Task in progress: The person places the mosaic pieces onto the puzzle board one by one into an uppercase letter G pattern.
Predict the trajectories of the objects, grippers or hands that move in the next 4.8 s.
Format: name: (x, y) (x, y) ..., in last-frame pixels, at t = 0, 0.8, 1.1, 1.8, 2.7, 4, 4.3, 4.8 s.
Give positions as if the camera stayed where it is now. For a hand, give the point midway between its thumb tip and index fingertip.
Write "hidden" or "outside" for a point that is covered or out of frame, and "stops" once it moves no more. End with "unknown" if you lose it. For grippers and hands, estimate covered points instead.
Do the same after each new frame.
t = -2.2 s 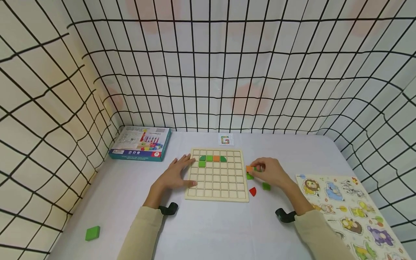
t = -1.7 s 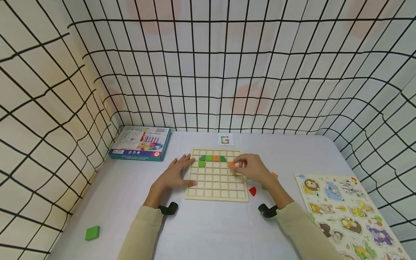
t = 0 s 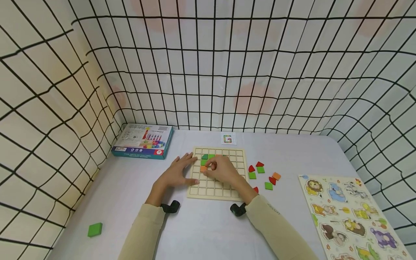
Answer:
green square tile: (252, 176) hidden hidden (252, 175) (251, 174) (216, 173) (209, 175) (204, 176)
right hand: (208, 169) (229, 167) (241, 168) (256, 176) (256, 175) (220, 175) (213, 177) (209, 177)

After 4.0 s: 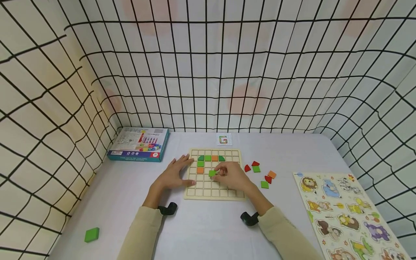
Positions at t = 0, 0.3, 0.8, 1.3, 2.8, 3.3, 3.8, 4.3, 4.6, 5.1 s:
green square tile: (213, 173) (205, 176) (201, 177) stops
red quarter-circle tile: (251, 190) (251, 190) (251, 190) (251, 190) (251, 190) (252, 190) (252, 189) (250, 186) (246, 180) (228, 176)
right hand: (216, 175) (209, 177) (205, 178) (204, 178) (255, 185) (254, 191) (256, 188) (255, 187) (251, 183) (232, 178)

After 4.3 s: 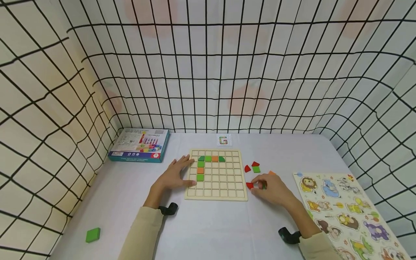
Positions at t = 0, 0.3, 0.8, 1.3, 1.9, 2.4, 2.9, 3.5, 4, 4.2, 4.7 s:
red quarter-circle tile: (250, 186) (245, 180) (228, 176) (210, 179) (200, 182) stops
right hand: (255, 187) (250, 183) (232, 178) (214, 181) (204, 184) (204, 184) (205, 184) (220, 175) (247, 171) (254, 170) (261, 171)

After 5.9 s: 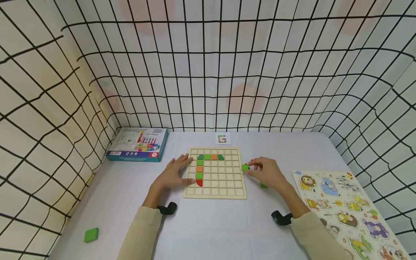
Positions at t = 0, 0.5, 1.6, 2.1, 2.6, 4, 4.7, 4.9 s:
green square tile: (245, 168) (229, 173) (208, 181) stops
right hand: (249, 169) (234, 175) (213, 183) (211, 184) (212, 184) (264, 173) (275, 174) (275, 174)

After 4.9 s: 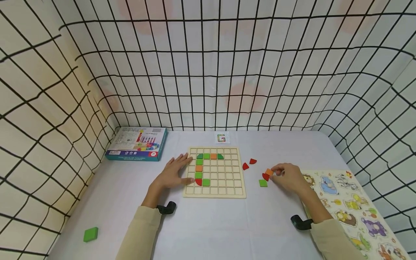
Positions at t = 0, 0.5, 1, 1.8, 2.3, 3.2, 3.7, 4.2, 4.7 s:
orange square tile: (269, 172) (268, 169) (256, 166) (226, 175) (216, 181) stops
right hand: (274, 173) (273, 169) (261, 167) (231, 176) (221, 182) (220, 183) (227, 175) (248, 163) (255, 161)

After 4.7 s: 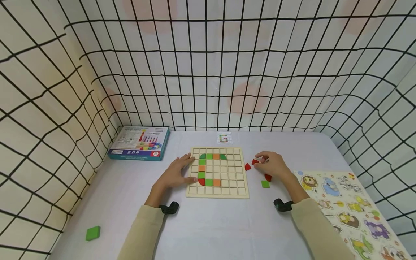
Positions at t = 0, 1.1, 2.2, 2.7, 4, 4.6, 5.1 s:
red quarter-circle tile: (255, 162) (250, 164) (226, 181) stops
right hand: (257, 161) (253, 165) (229, 182) (228, 183) (262, 179) (269, 184) (269, 184)

